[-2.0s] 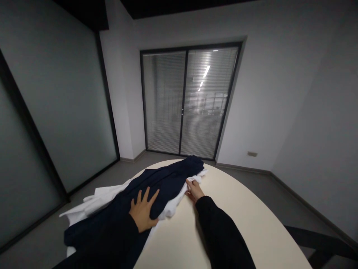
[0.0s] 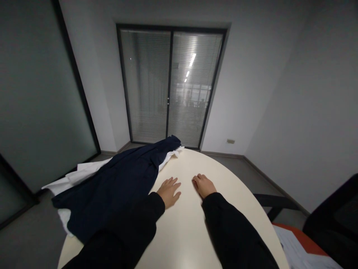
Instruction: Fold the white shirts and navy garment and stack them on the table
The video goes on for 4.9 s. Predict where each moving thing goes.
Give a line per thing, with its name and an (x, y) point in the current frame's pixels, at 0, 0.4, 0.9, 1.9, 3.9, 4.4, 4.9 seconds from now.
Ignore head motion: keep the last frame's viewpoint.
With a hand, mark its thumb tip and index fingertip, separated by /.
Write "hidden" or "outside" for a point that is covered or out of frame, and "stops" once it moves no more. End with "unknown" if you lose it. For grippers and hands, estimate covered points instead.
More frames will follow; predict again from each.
navy short-sleeved garment: (117, 187) (117, 187) (117, 187) (123, 189) hidden (186, 209) (190, 211)
left hand: (179, 194)/(180, 185) (179, 194)/(181, 185) (175, 185)/(177, 179) (177, 188)/(185, 185) (148, 173)/(146, 162) (148, 170)/(144, 162) (175, 233)/(182, 197)
right hand: (193, 183)/(192, 182) (189, 197)/(190, 185) (189, 196)/(191, 184) (192, 194)/(191, 176) unknown

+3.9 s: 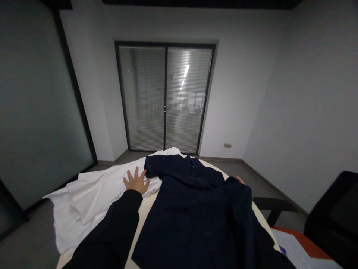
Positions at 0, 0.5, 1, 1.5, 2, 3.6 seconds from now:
left hand: (147, 180)/(145, 170) (147, 177)/(143, 169) (176, 240)/(181, 203) (163, 258)/(177, 211) (171, 223)/(175, 203) unknown

